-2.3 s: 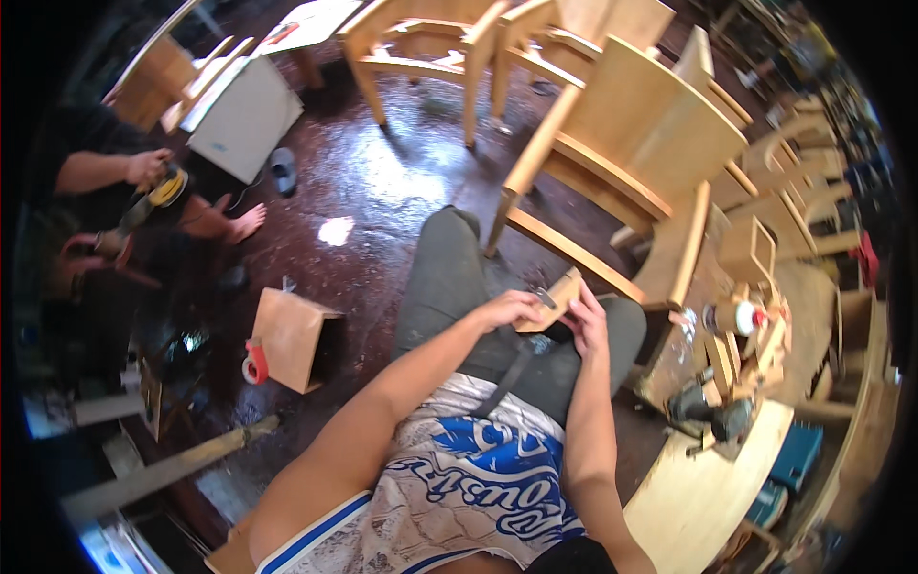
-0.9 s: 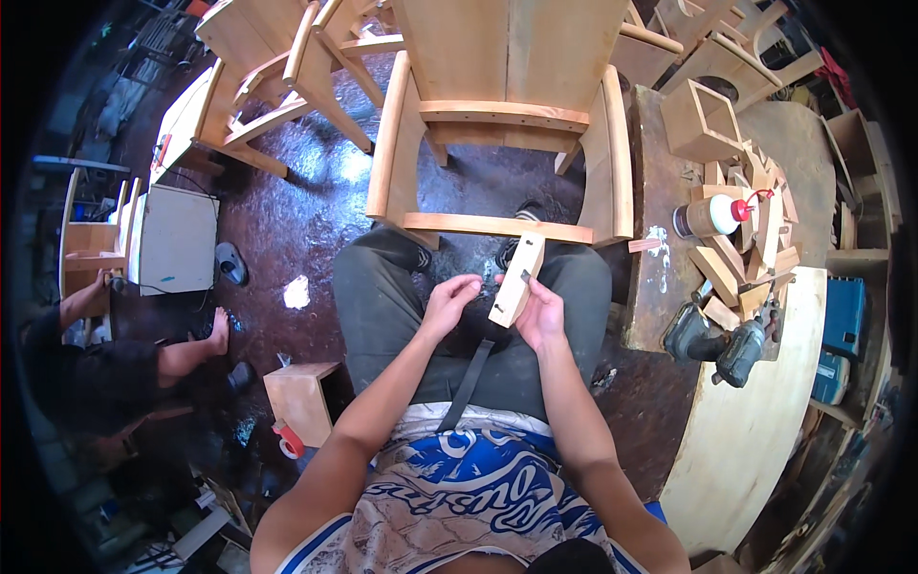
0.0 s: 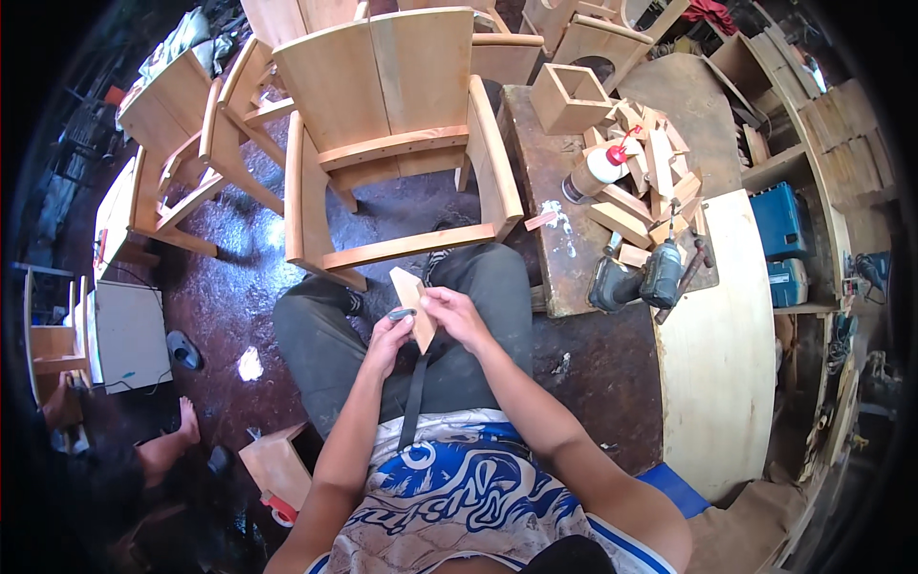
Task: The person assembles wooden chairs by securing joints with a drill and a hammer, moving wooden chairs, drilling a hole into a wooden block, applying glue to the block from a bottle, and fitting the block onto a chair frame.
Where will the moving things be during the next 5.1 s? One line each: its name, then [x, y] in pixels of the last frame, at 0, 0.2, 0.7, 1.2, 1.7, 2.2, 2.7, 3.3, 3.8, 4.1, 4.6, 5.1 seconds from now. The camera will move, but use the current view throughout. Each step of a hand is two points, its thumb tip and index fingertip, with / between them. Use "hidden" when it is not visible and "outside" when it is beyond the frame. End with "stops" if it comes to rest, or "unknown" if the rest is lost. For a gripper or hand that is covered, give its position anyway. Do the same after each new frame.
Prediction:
angled wooden block with metal tab: [415, 307] [418, 306] [416, 308] [413, 305] [424, 326] [419, 346] [432, 345] [438, 352] [438, 347] [423, 328] stops
wood glue bottle with red cap: [595, 171] [595, 171] [609, 171] [633, 155] [493, 268] [466, 314] [490, 318] [515, 309] [514, 318] [523, 314] [523, 336] [532, 347]
left hand: [408, 315]/[417, 310] [403, 312]/[416, 310] [398, 315]/[416, 315] [393, 311]/[419, 308] [399, 323]/[432, 311] [392, 344]/[433, 331] [405, 345]/[446, 332] [414, 351]/[456, 343] [411, 344]/[452, 336] [398, 326]/[432, 314] [389, 323]/[435, 307] [392, 318]/[440, 311]
right hand: [425, 301]/[424, 291] [512, 245]/[516, 238] [625, 184]/[569, 171] [678, 158]/[656, 124] [517, 270]/[536, 214] [498, 344]/[509, 228] [518, 347]/[532, 235] [533, 332]/[548, 234] [530, 354]/[550, 247] [554, 355]/[558, 244] [552, 375]/[548, 273] [587, 343]/[551, 287]

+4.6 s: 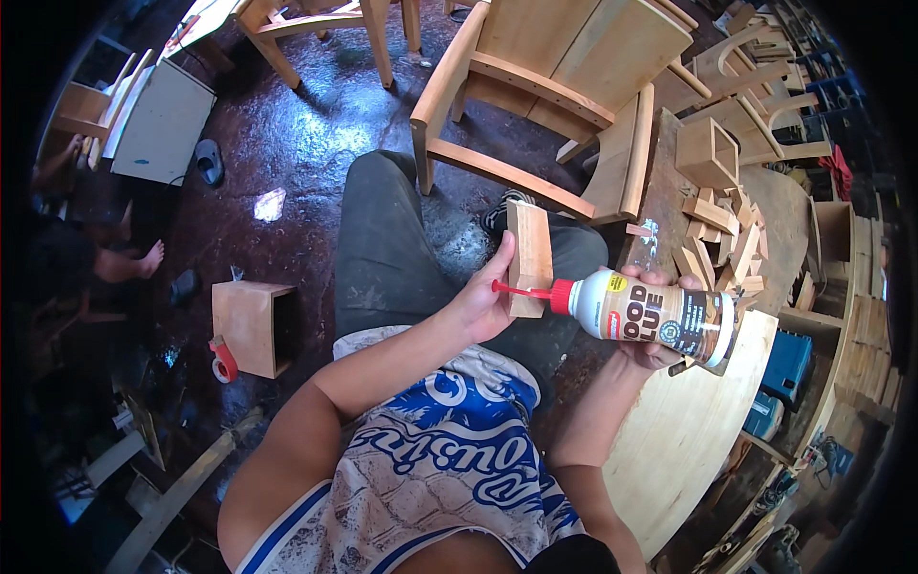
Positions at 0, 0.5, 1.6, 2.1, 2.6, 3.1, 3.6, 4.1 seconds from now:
angled wooden block with metal tab: [529, 258] [529, 259] [471, 237] [483, 242] [591, 238] [610, 246] [606, 245] [600, 242]
wood glue bottle with red cap: [648, 313] [645, 327] [706, 224] stops
thin flat glue spreader stick: [638, 230] [638, 230] [638, 230] [636, 233] [659, 293] [645, 302] [634, 297] [625, 306]
left hand: [499, 233]/[543, 245] [501, 230]/[543, 251] [457, 220]/[486, 235] [469, 226]/[495, 238] [578, 225]/[594, 230] [599, 234]/[617, 238] [596, 235]/[612, 239] [591, 233]/[607, 238]
right hand: [652, 358]/[687, 277] [688, 347]/[685, 289] [669, 262]/[660, 247] [621, 231]/[629, 234] [668, 315]/[665, 307] [637, 329]/[649, 324] [622, 324]/[635, 319] [616, 330]/[629, 324]

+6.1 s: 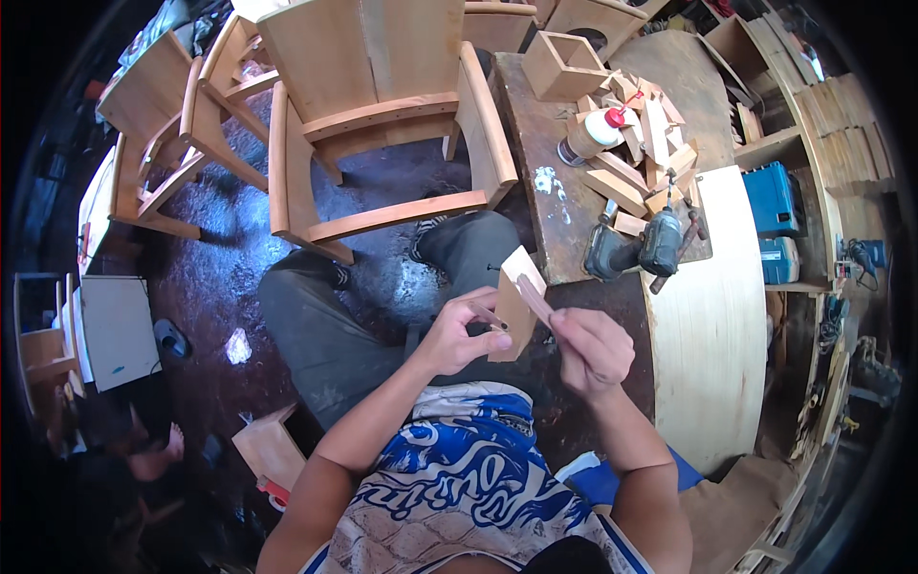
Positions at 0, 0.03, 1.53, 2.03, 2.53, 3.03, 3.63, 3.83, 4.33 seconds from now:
angled wooden block with metal tab: [515, 303] [515, 301] [462, 265] [384, 271] [391, 257] [417, 251] [513, 172] [516, 168] [466, 92]
thin flat glue spreader stick: [535, 301] [538, 304] [566, 205] [542, 197] stops
wooden armchair frame without seat: [383, 119] [383, 119] [383, 119] [383, 119] [383, 119] [383, 119] [382, 122] [368, 134] [320, 161]
left hand: [511, 344]/[514, 318] [509, 343]/[514, 316] [458, 287]/[461, 281] [384, 287]/[389, 273] [385, 275]/[396, 260] [398, 277]/[405, 244] [290, 190]/[283, 166] [294, 219]/[284, 196] [322, 257]/[290, 253]
right hand: [557, 327]/[559, 318] [560, 326]/[562, 317] [574, 221]/[572, 212] [539, 208]/[546, 190] [441, 258]/[428, 247] [450, 260]/[417, 257] [529, 178]/[535, 168] [533, 173]/[525, 165] [479, 91]/[469, 93]

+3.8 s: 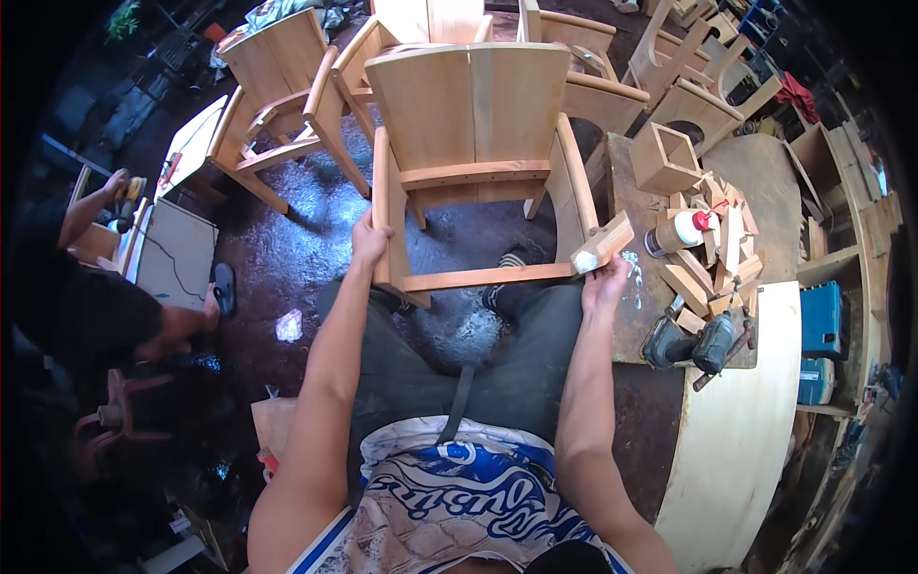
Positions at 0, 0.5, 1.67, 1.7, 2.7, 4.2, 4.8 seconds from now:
angled wooden block with metal tab: [602, 244] [574, 162] [594, 161] [598, 163] [657, 188] [553, 289] [524, 290]
wooden armchair frame without seat: [475, 175] [427, 185] [425, 174] [428, 174] [437, 164] [443, 197] [440, 198]
left hand: [391, 231]/[386, 206] [409, 274]/[379, 260] [281, 118]/[290, 112] [280, 121]/[291, 113] [292, 100]/[311, 91] [288, 170]/[306, 161] [292, 175]/[306, 162]
right hand: [617, 252]/[610, 243] [586, 164]/[576, 163] [608, 169]/[596, 159] [612, 172]/[599, 162] [668, 203]/[654, 182] [573, 302]/[551, 290] [543, 302]/[523, 293]

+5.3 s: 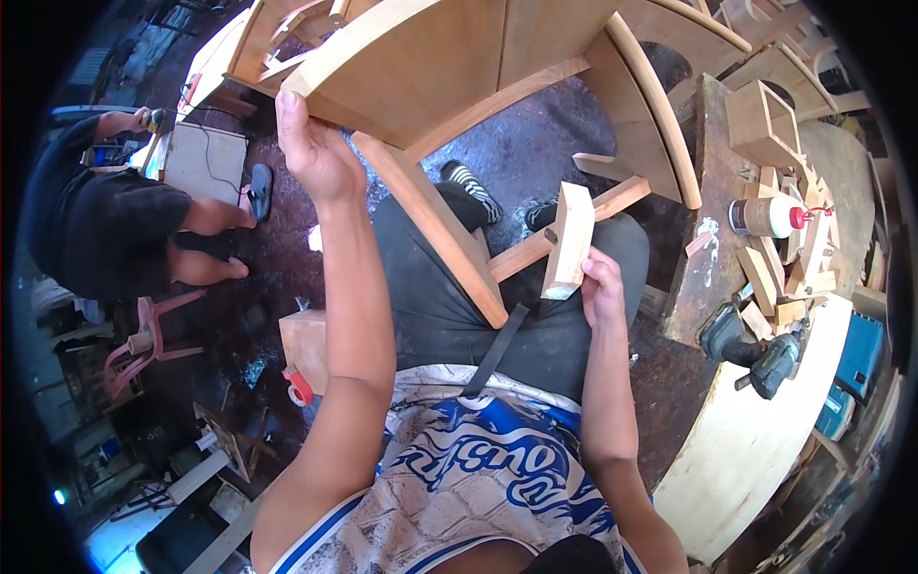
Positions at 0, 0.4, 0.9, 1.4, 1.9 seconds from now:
angled wooden block with metal tab: [568, 241] [557, 249] [529, 274] [530, 273] [538, 261]
wooden armchair frame without seat: [496, 115] [478, 110] [502, 108] [512, 122] [495, 126]
left hand: [282, 101]/[301, 64] [265, 76]/[291, 60] [285, 52]/[293, 60] [276, 85]/[295, 79] [278, 112]/[294, 99]
right hand: [587, 264]/[565, 245] [575, 271]/[551, 253] [555, 291]/[518, 262] [553, 285]/[520, 263] [558, 276]/[532, 259]

